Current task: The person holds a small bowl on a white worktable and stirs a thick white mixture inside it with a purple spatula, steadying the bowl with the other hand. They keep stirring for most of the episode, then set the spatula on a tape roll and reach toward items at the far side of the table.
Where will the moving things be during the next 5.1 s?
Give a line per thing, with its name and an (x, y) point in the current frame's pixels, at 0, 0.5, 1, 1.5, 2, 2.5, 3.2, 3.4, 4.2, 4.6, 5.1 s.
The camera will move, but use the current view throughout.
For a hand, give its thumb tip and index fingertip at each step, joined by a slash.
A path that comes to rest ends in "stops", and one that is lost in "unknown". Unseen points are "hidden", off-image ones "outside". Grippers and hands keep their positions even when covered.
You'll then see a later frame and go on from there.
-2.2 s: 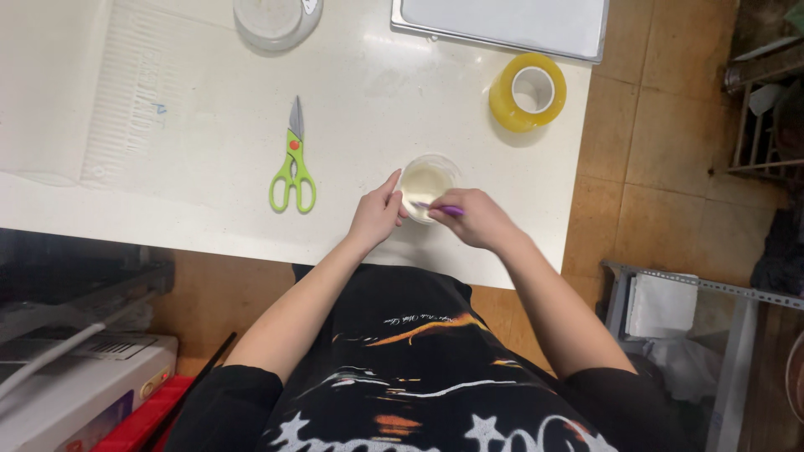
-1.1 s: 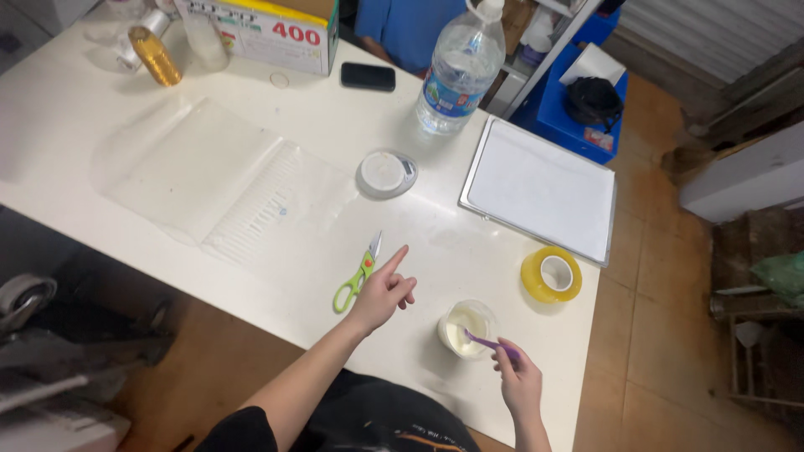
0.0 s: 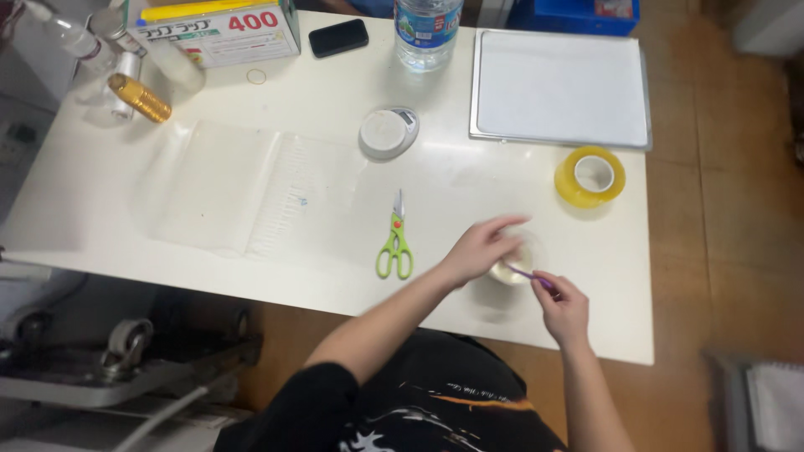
purple spatula: (531, 276) (514, 262) (516, 259) (525, 282) (537, 283) (507, 263) (537, 269) (534, 271) (534, 257) (530, 247) (502, 245)
left hand: (516, 244)/(523, 219) (485, 278)/(469, 259) (493, 273)/(481, 245) (482, 272)/(480, 243) (483, 280)/(475, 248) (479, 279)/(480, 247) (491, 270)/(493, 242) (487, 273)/(489, 246) (481, 268)/(478, 243) (481, 268)/(480, 242) (481, 251)/(484, 227)
right hand: (534, 282)/(536, 274) (517, 269)/(515, 264) (516, 258)/(518, 256) (522, 279)/(521, 276) (536, 279)/(534, 279) (506, 270)/(503, 266) (535, 262)/(533, 264) (532, 266)/(531, 267) (532, 252)/(530, 252) (527, 241)/(525, 243) (500, 252)/(497, 247)

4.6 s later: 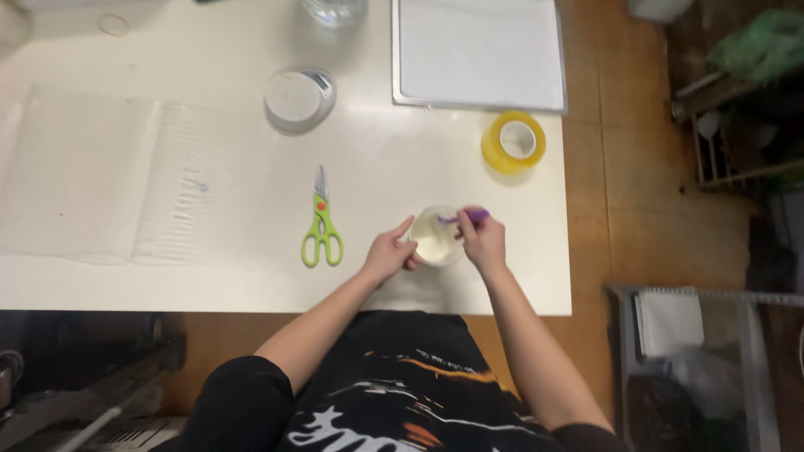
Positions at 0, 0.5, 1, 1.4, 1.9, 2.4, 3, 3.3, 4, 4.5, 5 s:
purple spatula: (462, 217) (435, 220) (463, 216) (444, 210) (450, 220) (440, 195) (430, 230) (448, 216) (443, 238) (446, 220) (448, 229)
left hand: (416, 243)/(413, 216) (415, 226)/(416, 200) (421, 236)/(415, 210) (420, 233)/(417, 209) (408, 229)/(409, 210) (404, 226)/(406, 210) (405, 224)/(411, 208) (403, 235)/(403, 218) (404, 232)/(408, 211) (406, 249)/(403, 225) (408, 237)/(408, 214)
right hand: (459, 212)/(457, 214) (434, 227)/(430, 222) (464, 212)/(463, 215) (443, 210)/(442, 211) (449, 223)/(448, 220) (434, 186)/(435, 197) (425, 236)/(421, 233) (445, 214)/(443, 216) (435, 239)/(441, 243) (441, 213)/(438, 220) (444, 228)/(441, 232)

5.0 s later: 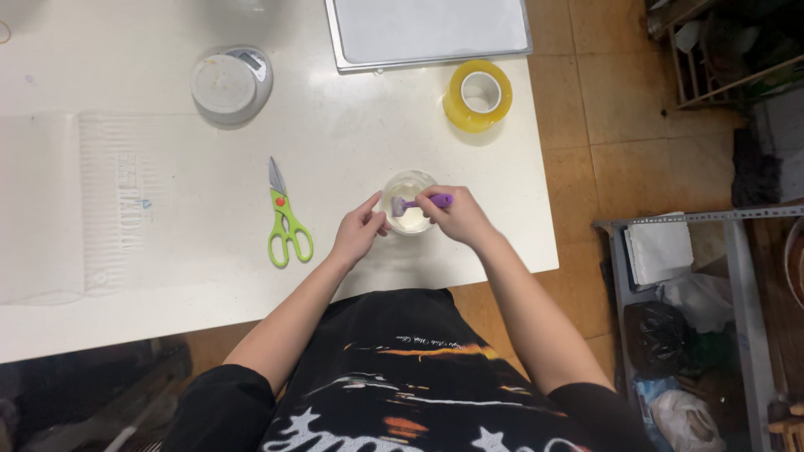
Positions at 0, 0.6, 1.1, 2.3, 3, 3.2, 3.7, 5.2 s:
small clear plastic bowl: (410, 202) (409, 197) (413, 198) (417, 198) (416, 197) (416, 196) (417, 197) (424, 224)
purple spatula: (422, 202) (414, 212) (435, 196) (443, 196) (425, 210) (428, 197) (443, 199) (445, 244)
left hand: (384, 215)/(381, 190) (383, 217)/(376, 187) (391, 212)/(384, 182) (397, 209)/(390, 181) (392, 211)/(388, 183) (393, 209)/(388, 182) (394, 209)/(389, 178) (403, 207)/(405, 197)
right hand: (417, 202)/(416, 206) (413, 210)/(412, 208) (426, 207)/(424, 204) (438, 204)/(437, 200) (426, 210)/(423, 208) (426, 206)/(424, 202) (436, 208)/(433, 205) (443, 255)/(442, 250)

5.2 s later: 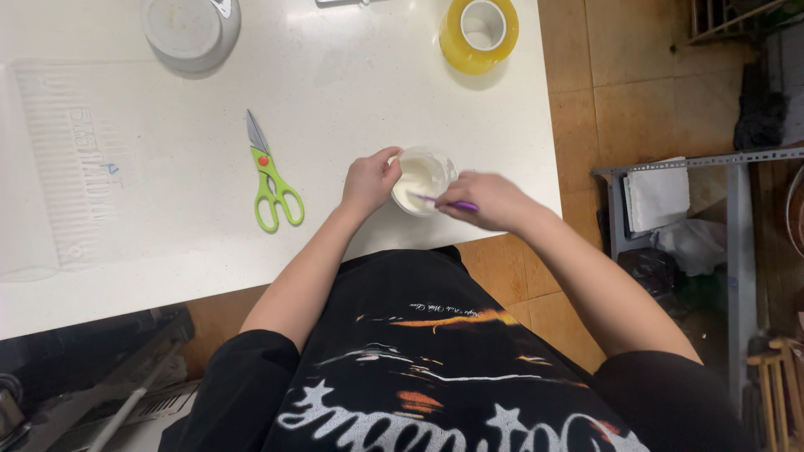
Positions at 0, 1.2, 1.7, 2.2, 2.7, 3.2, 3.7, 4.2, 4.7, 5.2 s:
small clear plastic bowl: (421, 180) (416, 160) (418, 166) (418, 171) (421, 171) (425, 167) (424, 174) (419, 173) (421, 169) (428, 164)
purple spatula: (445, 201) (447, 164) (424, 179) (424, 183) (424, 180) (461, 163) (424, 147) (441, 163) (443, 155) (449, 131)
left hand: (398, 162)/(400, 151) (388, 166)/(385, 155) (388, 169)/(384, 159) (388, 172)/(384, 162) (391, 175)/(388, 147) (399, 184)/(393, 145) (388, 169)/(406, 138) (378, 182)/(376, 165) (380, 173)/(387, 151) (395, 170)/(395, 148)
right hand: (443, 212)/(441, 207) (440, 166)/(434, 170) (425, 177)/(425, 175) (424, 181)/(422, 177) (426, 171)/(425, 169) (459, 156)/(456, 159) (425, 157)/(417, 155) (433, 164)/(433, 164) (438, 147)/(436, 154) (447, 122)/(447, 127)

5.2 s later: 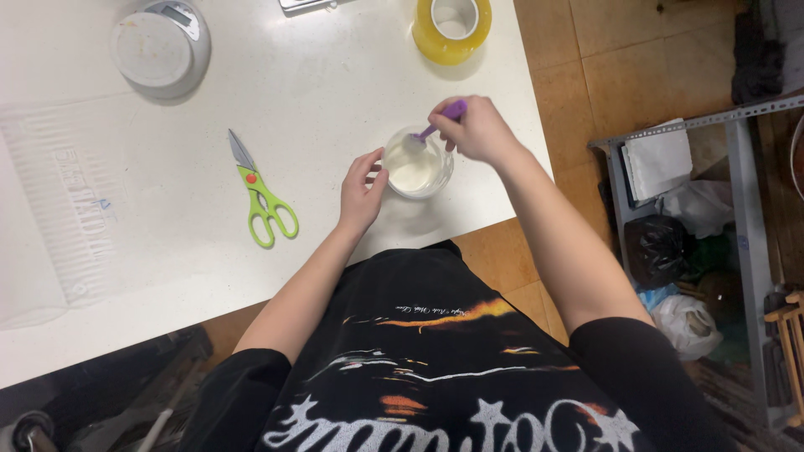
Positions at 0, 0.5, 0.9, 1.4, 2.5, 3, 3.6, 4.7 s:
purple spatula: (435, 126) (421, 122) (432, 150) (446, 139) (443, 151) (451, 128) (431, 165) (475, 147)
left hand: (386, 171)/(384, 149) (396, 138)/(403, 119) (387, 143)/(388, 131) (395, 165)/(388, 138) (389, 157)/(389, 148) (403, 182)/(393, 149) (394, 161)/(390, 131) (426, 203)/(391, 136)
right hand: (431, 117)/(432, 122) (417, 122)/(414, 124) (431, 152)/(429, 150) (443, 131)/(442, 137) (439, 154)/(439, 155) (449, 114)/(448, 120) (435, 172)/(430, 167) (481, 143)/(474, 143)

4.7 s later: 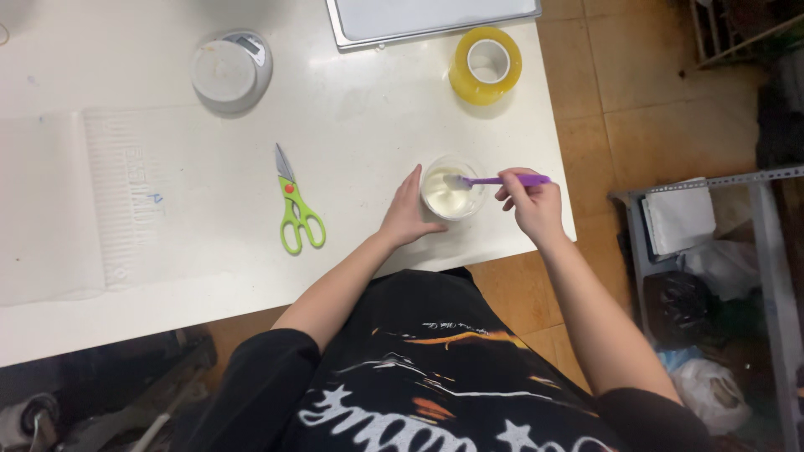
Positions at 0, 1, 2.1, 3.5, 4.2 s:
small clear plastic bowl: (452, 188) (451, 187) (450, 183) (437, 181) (436, 182)
purple spatula: (498, 181) (514, 231) (494, 205) (524, 211) (498, 193)
left hand: (445, 230)/(418, 164) (457, 212)/(426, 167) (457, 219)/(425, 159) (439, 210)/(411, 159) (442, 210)/(415, 155)
right hand: (504, 177)/(497, 177) (524, 233)/(518, 240) (557, 199)/(512, 201) (558, 211)/(537, 213) (507, 177)/(499, 191)

